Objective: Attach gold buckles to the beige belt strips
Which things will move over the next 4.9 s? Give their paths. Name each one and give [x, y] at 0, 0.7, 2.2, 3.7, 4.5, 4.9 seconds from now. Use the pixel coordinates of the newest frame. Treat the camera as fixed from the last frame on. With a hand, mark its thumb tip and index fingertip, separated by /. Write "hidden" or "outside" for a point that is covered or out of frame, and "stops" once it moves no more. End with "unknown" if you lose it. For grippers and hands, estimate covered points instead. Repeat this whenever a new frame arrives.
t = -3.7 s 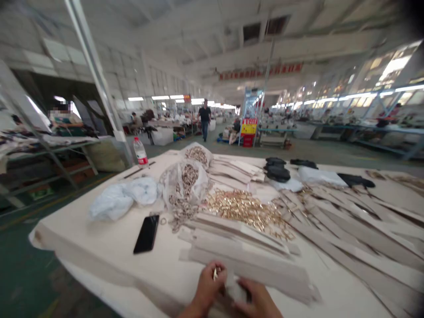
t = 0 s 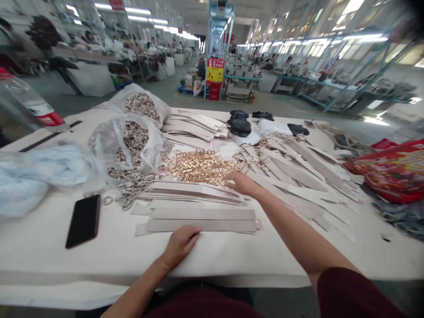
beige belt strip: [199, 225] [226, 230] [231, 242] [231, 232] [234, 237] [237, 251]
beige keeper loop: hidden hidden [132, 198] [171, 212] [178, 219] [176, 210]
left hand: [197, 237]/[202, 232] [188, 209]/[190, 207] [137, 199]/[136, 201] [175, 218]/[176, 209] [179, 217]/[179, 216] [174, 212]/[175, 205]
right hand: [228, 183]/[226, 179] [248, 237]/[253, 247] [195, 229]/[194, 226] [188, 221]/[186, 217] [189, 226]/[183, 221] [190, 221]/[191, 214]

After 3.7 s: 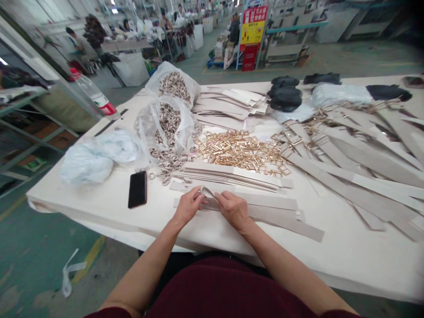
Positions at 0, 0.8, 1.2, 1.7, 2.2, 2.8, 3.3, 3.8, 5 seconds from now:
beige belt strip: [264, 216] [267, 222] [269, 237] [276, 226] [289, 215] [288, 219] [282, 222] [293, 233] [282, 240]
beige keeper loop: [201, 190] [208, 196] [206, 189] [215, 186] [249, 179] [246, 180] hidden hidden hidden
gold buckle: hidden hidden hidden hidden hidden [225, 151] [231, 168] [226, 179] [232, 207]
left hand: [205, 196]/[207, 188] [209, 195]/[209, 194] [204, 190]/[205, 184] [215, 188]/[214, 185] [222, 155]/[222, 152] [229, 151]/[228, 154] [230, 167]/[233, 168] [223, 181]/[226, 181] [228, 208]/[231, 198]
right hand: [218, 200]/[215, 196] [219, 204]/[213, 199] [219, 200]/[220, 193] [220, 198]/[220, 176] [245, 183]/[243, 176] [243, 183]/[242, 176] [244, 189]/[244, 178] [244, 198]/[245, 186] [234, 209]/[236, 207]

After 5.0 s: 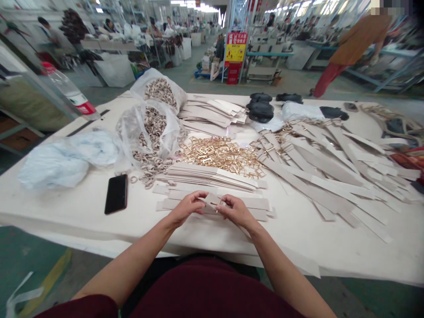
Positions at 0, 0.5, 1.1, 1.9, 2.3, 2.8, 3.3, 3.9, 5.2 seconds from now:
beige belt strip: [255, 232] [236, 228] [232, 232] [234, 235] [230, 238] [204, 220] [204, 239] [240, 240] [232, 199]
gold buckle: [213, 206] [212, 206] [209, 210] [212, 209] [211, 205] [206, 216] [199, 229] [198, 212] hidden
left hand: [210, 206]/[213, 198] [211, 201]/[209, 203] [207, 205]/[211, 206] [210, 210]/[209, 208] [210, 205]/[206, 206] [194, 214]/[202, 210] unknown
right hand: [216, 207]/[218, 206] [216, 209]/[219, 214] [215, 212]/[217, 218] [214, 217]/[215, 221] [208, 210]/[212, 215] [203, 216]/[209, 222] [203, 239]/[212, 239] [204, 223]/[210, 225] [192, 187]/[195, 188]

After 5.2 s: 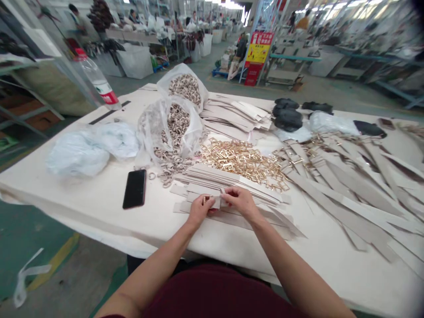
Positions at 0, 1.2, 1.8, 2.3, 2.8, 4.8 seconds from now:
beige belt strip: [262, 213] [258, 206] [261, 207] [262, 204] [263, 206] [232, 263]
left hand: [216, 200]/[214, 199] [219, 203]/[216, 202] [224, 208]/[222, 205] [226, 204]/[223, 201] [227, 209]/[228, 206] [225, 243]/[223, 241]
right hand: [219, 194]/[220, 195] [228, 211]/[228, 211] [230, 212]/[230, 205] [232, 212]/[234, 210] [230, 213]/[228, 207] [225, 249]/[227, 252]

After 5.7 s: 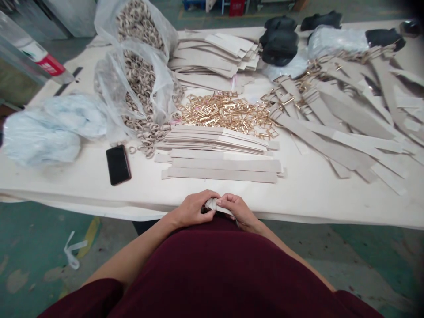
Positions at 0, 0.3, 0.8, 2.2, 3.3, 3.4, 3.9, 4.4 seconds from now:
beige belt strip: hidden hidden [223, 165] [217, 161] [240, 170] [234, 180] [228, 182] [232, 181]
left hand: [211, 212]/[220, 200] [213, 210]/[218, 198] [213, 212]/[218, 202] [201, 181]/[205, 179] [197, 169]/[198, 169] [203, 171]/[205, 172] [201, 178]/[204, 167] [192, 170]/[193, 164]
right hand: [217, 201]/[222, 206] [217, 200]/[221, 206] [217, 203]/[222, 207] [233, 171]/[230, 164] [241, 172]/[237, 167] [228, 177]/[224, 174] [214, 178]/[216, 185] [201, 174]/[202, 174]

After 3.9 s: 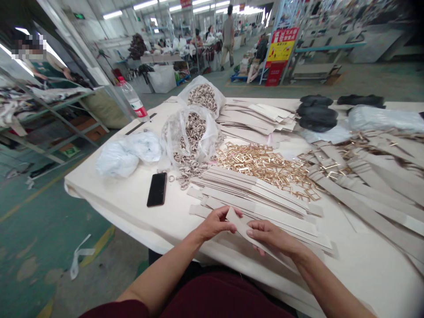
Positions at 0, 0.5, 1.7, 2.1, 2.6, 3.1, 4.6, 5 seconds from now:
beige belt strip: [272, 247] [273, 245] [287, 245] [292, 264] [304, 268] [301, 277] [311, 250] [301, 243]
beige keeper loop: hidden hidden [182, 180] [230, 202] [234, 208] [240, 206] hidden hidden
left hand: [238, 229]/[240, 216] [227, 215]/[228, 208] [183, 179]/[184, 179] [231, 200]/[230, 200] [231, 207]/[236, 203] [238, 209]/[239, 201] [270, 216]/[269, 212] [244, 166]/[242, 167]
right hand: [251, 233]/[251, 240] [236, 223]/[235, 221] [245, 218]/[243, 216] [243, 217]/[242, 224] [244, 217]/[240, 221] [245, 214]/[243, 214] [263, 204]/[259, 201] [262, 203]/[257, 204]

